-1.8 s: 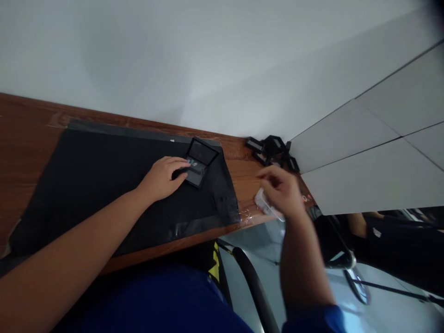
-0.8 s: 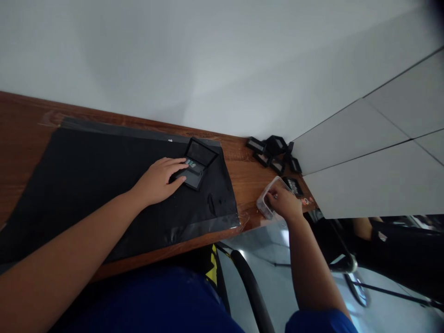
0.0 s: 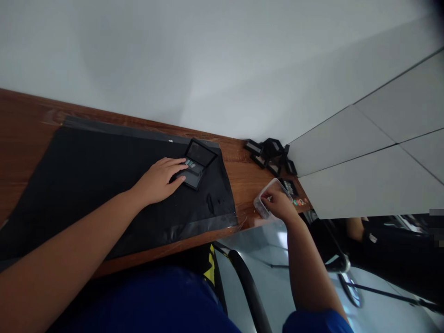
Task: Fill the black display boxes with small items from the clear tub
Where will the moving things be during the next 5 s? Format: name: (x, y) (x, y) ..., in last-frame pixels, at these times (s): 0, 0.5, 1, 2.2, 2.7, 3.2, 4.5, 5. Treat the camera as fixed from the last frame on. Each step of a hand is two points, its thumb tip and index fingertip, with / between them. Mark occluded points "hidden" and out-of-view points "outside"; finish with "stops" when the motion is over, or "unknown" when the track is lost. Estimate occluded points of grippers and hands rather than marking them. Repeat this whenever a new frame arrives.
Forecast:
small teal decorated piece: hidden hidden (276, 185) (191, 167) (193, 167) (196, 167) (199, 169) (199, 170)
left hand: (185, 176)/(188, 167) (186, 176)/(189, 166) (186, 177)/(189, 167) (190, 171)/(190, 172) (188, 167)/(189, 172) (185, 164)/(186, 169) (179, 159)/(179, 164) (179, 160)/(180, 165)
right hand: (263, 197)/(261, 199) (270, 200)/(268, 200) (274, 183)/(276, 183) (194, 161)/(200, 164) (197, 162)/(201, 164) (199, 165)/(207, 164) (199, 173)/(200, 165) (201, 174)/(199, 168)

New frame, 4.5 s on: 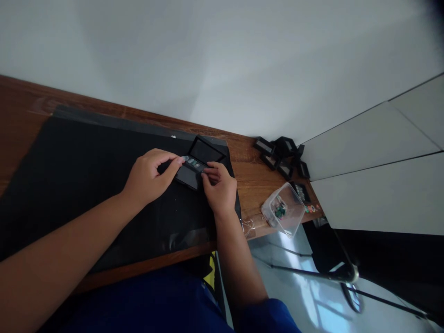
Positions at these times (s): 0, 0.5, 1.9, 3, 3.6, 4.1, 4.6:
left hand: (180, 159)/(181, 164) (181, 160)/(182, 165) (182, 161)/(184, 165) (188, 176)/(188, 167) (185, 169)/(187, 164) (183, 174)/(184, 164) (184, 176)/(186, 164)
right hand: (203, 174)/(204, 165) (205, 175)/(203, 169) (204, 168)/(204, 168) (210, 170)/(206, 168) (201, 173)/(199, 173) (282, 198)/(281, 199) (278, 217)/(274, 217)

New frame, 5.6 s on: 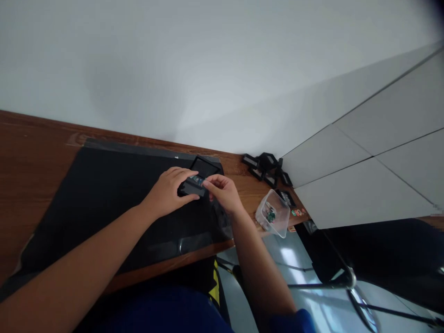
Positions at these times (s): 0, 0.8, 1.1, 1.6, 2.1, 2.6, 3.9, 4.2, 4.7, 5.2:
small dark green decorated piece: (203, 183) (195, 182) (195, 181) (202, 182) (200, 184) (196, 186) (194, 185) (195, 185) (194, 186) (190, 189)
left hand: (198, 194)/(197, 175) (196, 184)/(197, 176) (197, 184)/(196, 178) (188, 185)/(186, 182) (185, 191)/(184, 189) (186, 183)/(185, 185) (189, 181)/(191, 183) (192, 183)/(194, 184) (193, 183)/(196, 183) (182, 185)/(187, 185)
right hand: (201, 181)/(206, 183) (196, 183)/(195, 180) (196, 183)/(198, 181) (201, 181)/(202, 180) (199, 183)/(199, 183) (194, 188)/(193, 188) (193, 188)/(193, 186) (194, 187)/(193, 186) (193, 188)/(190, 185) (191, 193)/(191, 190)

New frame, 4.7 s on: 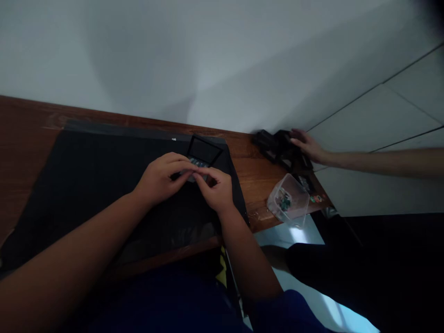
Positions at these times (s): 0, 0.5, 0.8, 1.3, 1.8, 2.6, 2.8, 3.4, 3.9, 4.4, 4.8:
left hand: (191, 169)/(196, 169) (182, 171)/(188, 170) (186, 173)/(190, 171) (187, 173)/(191, 171) (186, 171)/(191, 163) (183, 169)/(188, 168) (183, 169)/(188, 167) (184, 169)/(186, 163) (180, 167)/(184, 159) (182, 168)/(185, 160) (182, 168)/(187, 163)
right hand: (193, 175)/(190, 171) (192, 180)/(193, 176) (193, 179)/(193, 177) (193, 177)/(193, 177) (195, 178)/(195, 177) (192, 176)/(193, 177) (190, 175)/(192, 177) (198, 175)/(196, 176) (274, 194)/(273, 192) (273, 194)/(273, 194) (278, 194)/(277, 195)

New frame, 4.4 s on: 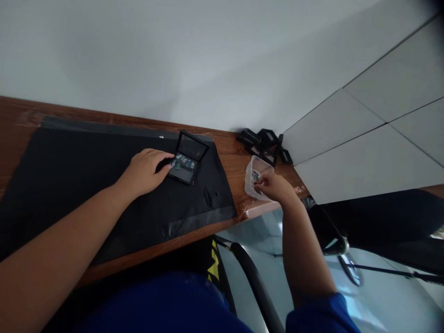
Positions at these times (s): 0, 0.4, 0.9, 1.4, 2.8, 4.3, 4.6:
small red and white piece: hidden hidden hidden (265, 172) (189, 176) (182, 174) (181, 175)
left hand: (170, 164)/(173, 158) (171, 164)/(175, 159) (171, 165)/(174, 159) (171, 166)/(175, 159) (177, 175)/(172, 158) (174, 170)/(176, 163) (174, 171)/(175, 164)
right hand: (258, 186)/(258, 186) (262, 186)/(261, 187) (254, 186)/(251, 187) (264, 172)/(265, 169) (189, 177)/(191, 177) (190, 180)/(181, 176) (185, 178)/(180, 175)

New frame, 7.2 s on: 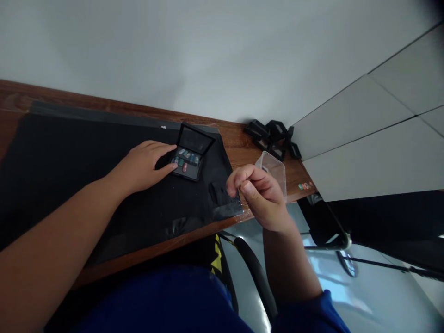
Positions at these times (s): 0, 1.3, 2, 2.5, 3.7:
small dark decorated piece: (239, 190) (270, 170) hidden hidden hidden
right hand: (241, 182)/(239, 191) (269, 171)/(270, 172) (266, 180)/(262, 180) (264, 174)/(264, 174) (272, 173)/(273, 174)

